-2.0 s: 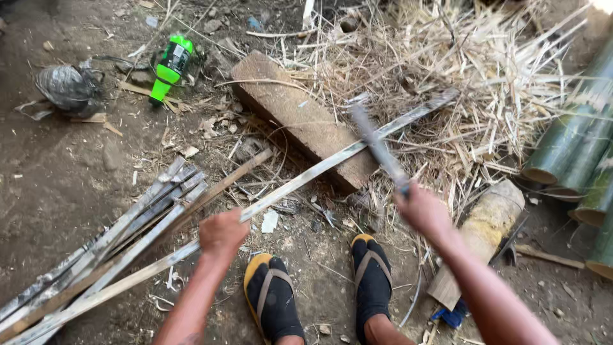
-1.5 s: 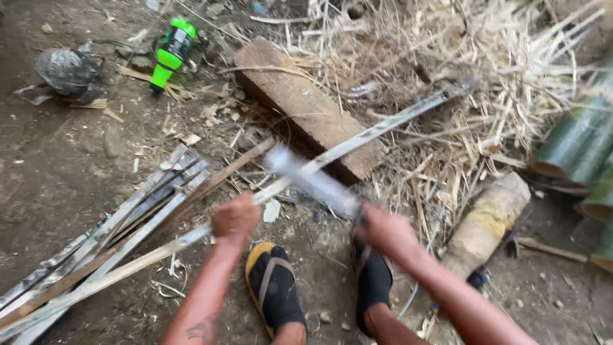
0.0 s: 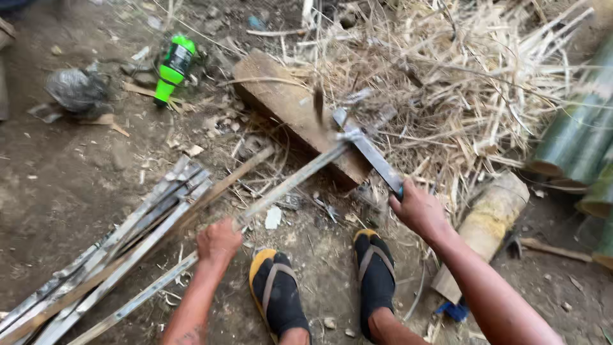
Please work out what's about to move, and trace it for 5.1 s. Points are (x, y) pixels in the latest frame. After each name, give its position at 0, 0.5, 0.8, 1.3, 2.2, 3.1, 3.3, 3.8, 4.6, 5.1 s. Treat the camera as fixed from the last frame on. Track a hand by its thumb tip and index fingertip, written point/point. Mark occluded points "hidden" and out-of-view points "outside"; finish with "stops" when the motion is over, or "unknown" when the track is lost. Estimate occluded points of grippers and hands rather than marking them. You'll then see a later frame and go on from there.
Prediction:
machete with dark handle: (372, 156) (370, 168) (366, 184) (359, 187) (366, 206) (330, 209) (355, 188) (371, 195) (346, 259) (366, 218)
long bamboo strip: (230, 230) (220, 189) (234, 71) (322, 54) (330, 49) (98, 83) (58, 73) (21, 93) (28, 150) outside
left hand: (236, 229)/(230, 229) (241, 175)/(251, 173) (281, 98)/(284, 108) (336, 23)/(345, 82) outside/(359, 7) (227, 116)/(263, 142) (172, 93)/(216, 121) (113, 93)/(174, 112) (202, 194)/(266, 202) (25, 117)/(156, 162)
right hand: (391, 194)/(404, 187) (392, 214)/(404, 206) (379, 223)/(391, 221) (367, 245)/(378, 233) (364, 245)/(375, 237) (341, 292)/(338, 277) (352, 233)/(350, 233) (369, 222)/(372, 226) outside/(355, 339) (366, 250)/(360, 253)

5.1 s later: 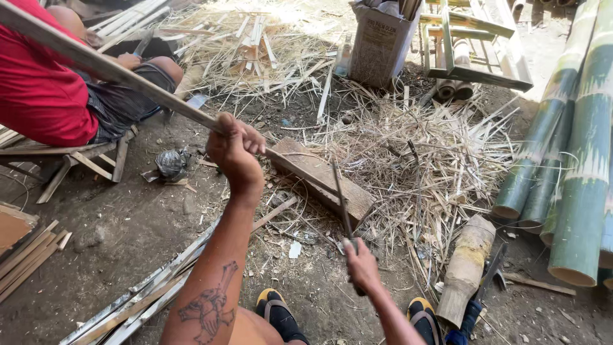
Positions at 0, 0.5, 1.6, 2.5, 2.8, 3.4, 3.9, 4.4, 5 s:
machete with dark handle: (345, 220) (355, 226) (346, 218) (356, 219) (307, 180) (341, 202) (356, 213) (352, 212) (314, 216)
long bamboo strip: (209, 123) (199, 123) (249, 100) (217, 110) (253, 112) (214, 114) (214, 103) (164, 181) outside
left hand: (225, 116)/(245, 136) (210, 113)/(233, 132) (246, 109)/(259, 126) (234, 111)/(248, 122) (259, 120)/(277, 130) (203, 112)/(227, 122) (219, 110)/(230, 117) (238, 167)/(235, 166) (167, 292)/(166, 295)
right hand: (346, 241)/(345, 249) (360, 247)/(368, 246) (347, 238)/(352, 237) (357, 240)/(366, 242) (323, 244)/(322, 245) (343, 233)/(347, 243) (356, 236)/(364, 240) (337, 233)/(352, 214) (249, 260)/(256, 252)

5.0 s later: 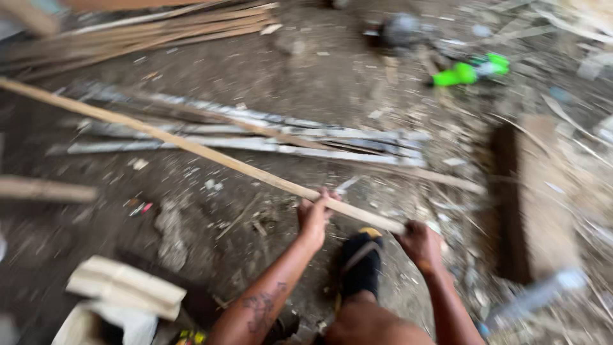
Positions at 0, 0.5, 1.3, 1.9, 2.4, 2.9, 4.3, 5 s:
machete with dark handle: (532, 300) (532, 300) (532, 300) (553, 273) outside outside outside outside
long bamboo strip: (225, 160) (188, 187) (436, 255) stops
long bamboo strip: (244, 146) (244, 146) (337, 184) (483, 206) (463, 232) outside outside outside
left hand: (327, 193)/(324, 193) (243, 202)/(219, 200) (384, 189)/(393, 181) (506, 292)/(538, 282) (403, 222)/(408, 214) (493, 278)/(506, 242) (446, 263)/(435, 259) (424, 255)/(415, 250)
right hand: (396, 232)/(407, 232) (322, 216)/(322, 200) (427, 243)/(427, 240) (475, 293)/(497, 300) outside outside outside outside

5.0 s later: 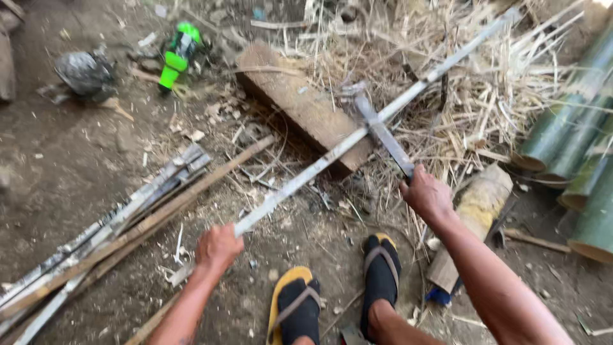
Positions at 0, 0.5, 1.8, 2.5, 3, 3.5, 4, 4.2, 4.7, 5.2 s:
machete with dark handle: (386, 139) (340, 158) (363, 133) (303, 205) (359, 134) (366, 148) (322, 183) (353, 155) (347, 154) (345, 148)
long bamboo strip: (350, 142) (345, 135) (314, 151) (289, 180) (274, 175) (257, 191) (256, 201) (252, 203) (247, 207) (233, 209)
left hand: (240, 232)/(234, 232) (251, 216)/(247, 217) (277, 189)/(269, 179) (259, 207)/(255, 208) (238, 220)/(235, 221) (270, 191)/(265, 190) (245, 202)/(242, 209) (253, 206)/(240, 216) (234, 220)/(230, 218) (245, 211)/(243, 210)
right hand: (393, 183)/(408, 181) (361, 203)/(374, 196) (375, 182)/(388, 180) (351, 223)/(358, 210) (378, 185)/(390, 169) (378, 192)/(392, 189) (351, 214)/(364, 208) (367, 200)/(380, 194) (371, 185)/(385, 183) (361, 198)/(374, 193)

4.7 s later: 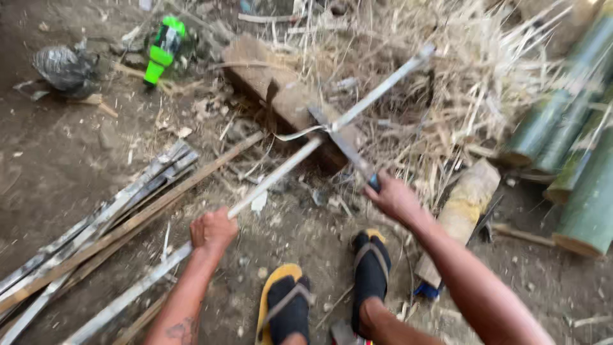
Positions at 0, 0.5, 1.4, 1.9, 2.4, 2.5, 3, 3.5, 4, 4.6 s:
machete with dark handle: (347, 150) (346, 145) (318, 181) (357, 139) (354, 145) (349, 146) (407, 122) (325, 179) (384, 121) (340, 147)
long bamboo strip: (244, 203) (230, 205) (237, 211) (216, 220) (213, 229) (214, 232) (191, 256) (212, 247) (208, 236) (202, 245)
left hand: (231, 216)/(226, 213) (242, 207)/(240, 206) (260, 191)/(259, 198) (223, 217)/(219, 218) (213, 227)/(209, 225) (217, 226)/(214, 224) (194, 254)/(191, 250) (242, 213)/(237, 214) (228, 222)/(227, 216) (223, 228)/(218, 227)
right hand: (370, 183)/(385, 181) (360, 195)/(373, 191) (357, 208)/(366, 194) (372, 178)/(388, 172) (375, 179)/(390, 177) (372, 183)/(384, 184) (407, 159)/(421, 170) (359, 202)/(371, 194) (387, 169)/(405, 171) (371, 185)/(384, 181)

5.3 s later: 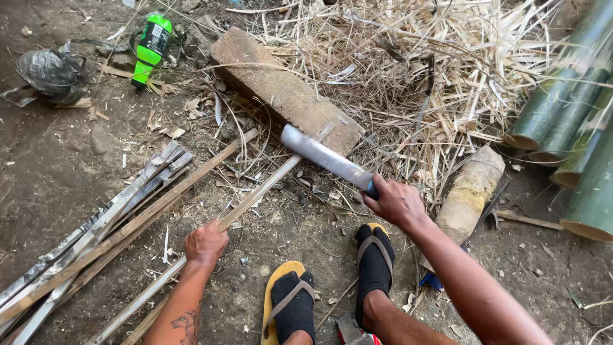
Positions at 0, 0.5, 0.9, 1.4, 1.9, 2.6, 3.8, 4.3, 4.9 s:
machete with dark handle: (331, 161) (348, 148) (372, 135) (344, 147) (335, 158) (316, 167) (301, 184) (309, 161) (332, 143)
long bamboo strip: (201, 244) (196, 246) (220, 224) (265, 179) (317, 124) (311, 142) (304, 148) (301, 146) (286, 154)
left hand: (219, 231)/(217, 233) (215, 232)/(214, 236) (252, 196)/(242, 193) (211, 228)/(212, 219) (250, 195)/(248, 179) (261, 206)/(259, 213) (258, 201)/(252, 210) (258, 203)/(256, 210) (225, 220)/(220, 231)
right hand: (367, 189)/(381, 186) (361, 191)/(380, 192) (372, 184)/(387, 191) (358, 202)/(371, 191) (353, 204)/(369, 191) (345, 201)/(360, 194) (344, 200)/(359, 195) (339, 198)/(353, 195) (366, 176)/(376, 166)

